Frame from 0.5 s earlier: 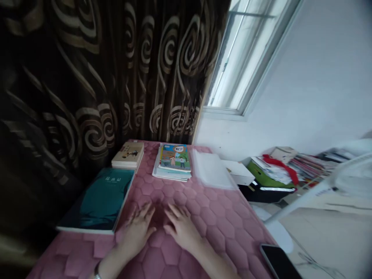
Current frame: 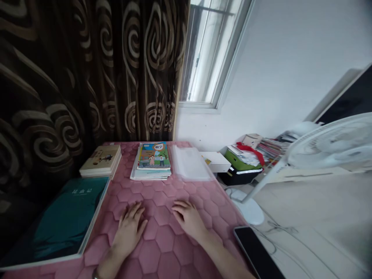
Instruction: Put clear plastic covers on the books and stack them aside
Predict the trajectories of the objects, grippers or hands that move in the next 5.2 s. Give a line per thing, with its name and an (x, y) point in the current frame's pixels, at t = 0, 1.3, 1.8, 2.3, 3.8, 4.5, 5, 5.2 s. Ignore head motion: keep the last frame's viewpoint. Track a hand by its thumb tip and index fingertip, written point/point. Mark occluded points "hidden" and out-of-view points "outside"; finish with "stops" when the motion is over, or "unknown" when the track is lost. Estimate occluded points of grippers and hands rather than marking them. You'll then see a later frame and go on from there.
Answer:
clear plastic book cover: (191, 163) (177, 220) (173, 220) (166, 221) (167, 240) (155, 239) stops
left hand: (143, 220)/(144, 209) (138, 216)/(142, 211) (136, 216)/(142, 212) (167, 262)/(162, 226) (163, 239)/(165, 219) (168, 243)/(168, 216) (168, 244)/(167, 218) (151, 220)/(155, 210)
right hand: (176, 208)/(171, 207) (167, 258)/(159, 256) unknown

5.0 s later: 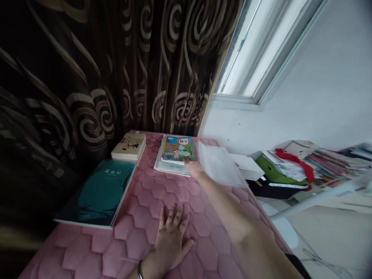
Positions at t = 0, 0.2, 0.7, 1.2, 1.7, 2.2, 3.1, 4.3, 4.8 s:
blue illustrated math textbook: (178, 149) (178, 152) (178, 218) (193, 226) (223, 233) (218, 230) (207, 225) (207, 228) (206, 228)
left hand: (191, 241)/(191, 214) (176, 213)/(178, 203) (163, 216)/(158, 200) (170, 226)/(166, 205) (186, 241)/(187, 217) (180, 245)/(184, 220) (183, 274)/(184, 222) (180, 278)/(185, 228) (178, 276)/(185, 228)
right hand: (188, 164)/(183, 161) (188, 169)/(181, 166) (200, 251)/(192, 239) (210, 213)/(203, 210) (236, 222)/(230, 220) (230, 218)/(225, 219) (222, 216)/(221, 215) (223, 217)/(220, 218) (223, 217)/(220, 215)

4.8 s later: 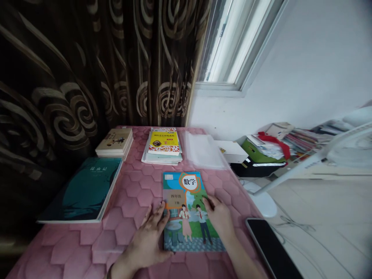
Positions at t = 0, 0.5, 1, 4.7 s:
clear plastic book cover: (163, 219) (163, 219) (163, 219) (161, 196)
blue illustrated math textbook: (188, 209) (188, 209) (189, 209) (166, 235)
left hand: (166, 254)/(170, 212) (166, 253)/(170, 212) (166, 253)/(170, 213) (124, 228)/(126, 217)
right hand: (205, 198)/(204, 197) (205, 199)/(203, 196) (204, 200)/(200, 194) (207, 239)/(205, 231)

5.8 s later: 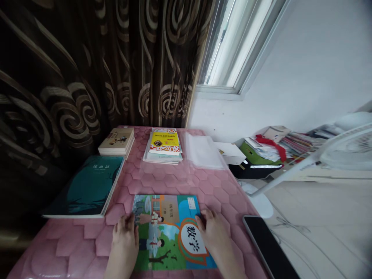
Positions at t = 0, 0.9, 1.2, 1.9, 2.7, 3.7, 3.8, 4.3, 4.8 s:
clear plastic book cover: (166, 191) (166, 189) (166, 189) (166, 189) (166, 189) (169, 176) (169, 176) (165, 176) (163, 171)
blue illustrated math textbook: (169, 230) (167, 228) (166, 229) (167, 234) (167, 234) (168, 222) (168, 222) (169, 221) (168, 216)
left hand: (131, 224)/(134, 215) (131, 267)/(151, 243) (129, 265)/(149, 245) (136, 215)/(136, 217) (138, 204)/(138, 206) unknown
right hand: (200, 215)/(200, 213) (189, 275)/(174, 249) (190, 272)/(176, 251) (192, 215)/(189, 220) (186, 196)/(188, 203) (143, 202)/(145, 187) stops

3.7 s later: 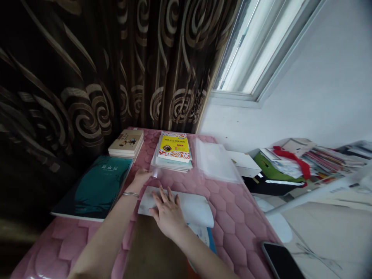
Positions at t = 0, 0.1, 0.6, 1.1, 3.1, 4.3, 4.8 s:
clear plastic book cover: (178, 184) (178, 183) (175, 184) (173, 179) (178, 173) stops
blue illustrated math textbook: (174, 236) (174, 236) (176, 235) (175, 229) (175, 223) stops
right hand: (149, 209)/(152, 193) (150, 207)/(152, 194) (150, 212)/(153, 195) (151, 210)/(154, 192) (205, 188)/(206, 178) (205, 184)/(208, 183) (205, 185)/(207, 194)

